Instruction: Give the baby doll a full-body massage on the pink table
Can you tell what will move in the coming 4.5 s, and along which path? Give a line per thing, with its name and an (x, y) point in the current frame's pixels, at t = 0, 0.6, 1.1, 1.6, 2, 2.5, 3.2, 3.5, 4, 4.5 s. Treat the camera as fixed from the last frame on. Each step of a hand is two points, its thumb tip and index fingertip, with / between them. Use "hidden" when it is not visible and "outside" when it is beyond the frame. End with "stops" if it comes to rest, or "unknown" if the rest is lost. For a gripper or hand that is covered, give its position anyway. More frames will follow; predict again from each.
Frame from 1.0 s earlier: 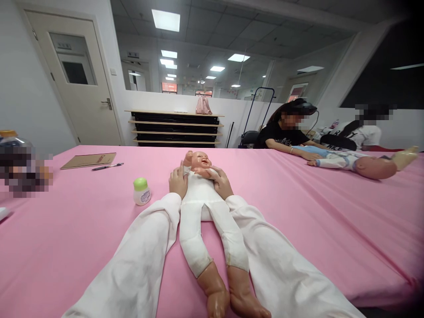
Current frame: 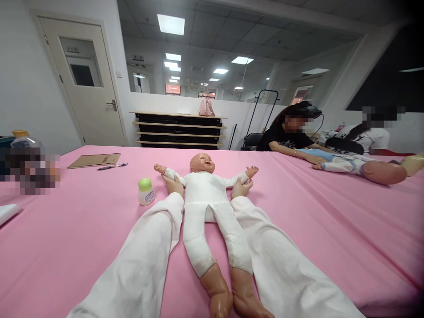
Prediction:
left hand: (175, 176)/(162, 174) (185, 177)/(183, 164) (185, 178)/(182, 164) (178, 175)/(164, 171) (189, 179)/(193, 167) (183, 177)/(177, 166) (184, 176)/(181, 163) (187, 179)/(192, 168) unknown

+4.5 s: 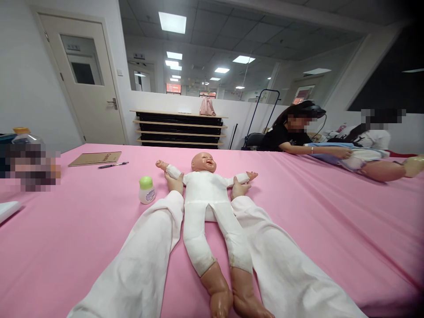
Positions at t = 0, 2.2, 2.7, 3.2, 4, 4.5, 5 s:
left hand: (181, 173)/(165, 168) (180, 175)/(166, 171) (185, 173)/(171, 162) (189, 177)/(190, 164) (186, 175)/(182, 162) (179, 173)/(169, 165) (188, 179)/(191, 165)

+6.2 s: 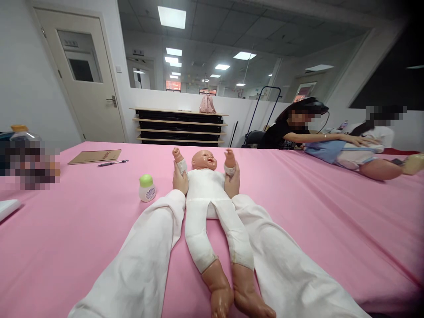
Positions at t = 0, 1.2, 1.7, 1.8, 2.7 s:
left hand: (184, 171)/(173, 160) (179, 170)/(166, 166) (188, 175)/(189, 161) (188, 176)/(194, 163) (182, 170)/(174, 164)
right hand: (227, 174)/(235, 160) (236, 175)/(251, 171) (218, 178)/(210, 168) (219, 178)/(210, 168) (234, 175)/(245, 167)

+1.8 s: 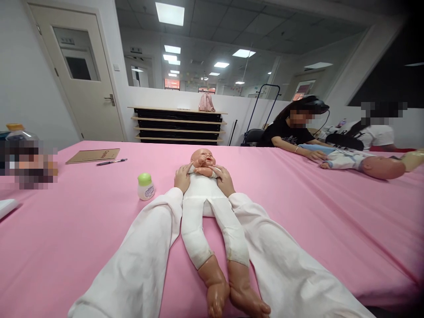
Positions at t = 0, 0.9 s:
left hand: (187, 174)/(192, 162) (181, 168)/(173, 162)
right hand: (218, 176)/(208, 167) (233, 173)/(244, 165)

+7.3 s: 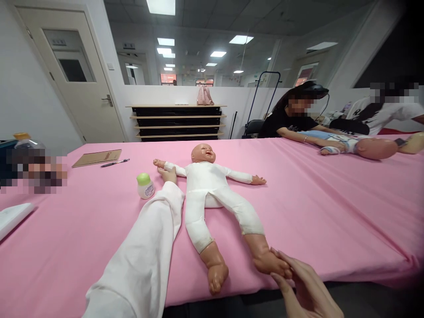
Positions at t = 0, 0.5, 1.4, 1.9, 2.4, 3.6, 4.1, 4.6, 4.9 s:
right hand: (276, 272)/(278, 257) (217, 203)/(203, 194) (274, 254)/(269, 238) (269, 285)/(267, 275) (259, 221)/(248, 213) (271, 282)/(267, 269) (275, 274)/(273, 262) (221, 199)/(208, 195) (201, 218)/(192, 221)

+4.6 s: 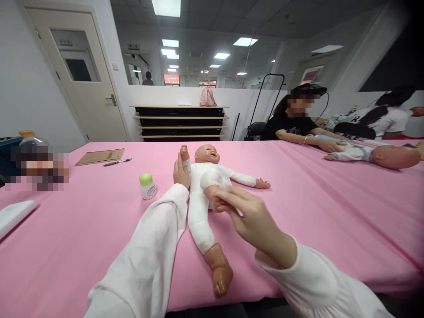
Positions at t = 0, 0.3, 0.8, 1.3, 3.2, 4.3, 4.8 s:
left hand: (185, 166)/(180, 153) (200, 172)/(204, 165) unknown
right hand: (225, 202)/(212, 198) (204, 221)/(194, 224) (276, 259)/(269, 245) (282, 291)/(280, 279) (274, 269)/(269, 258) (267, 258)/(260, 245) (261, 291)/(260, 280)

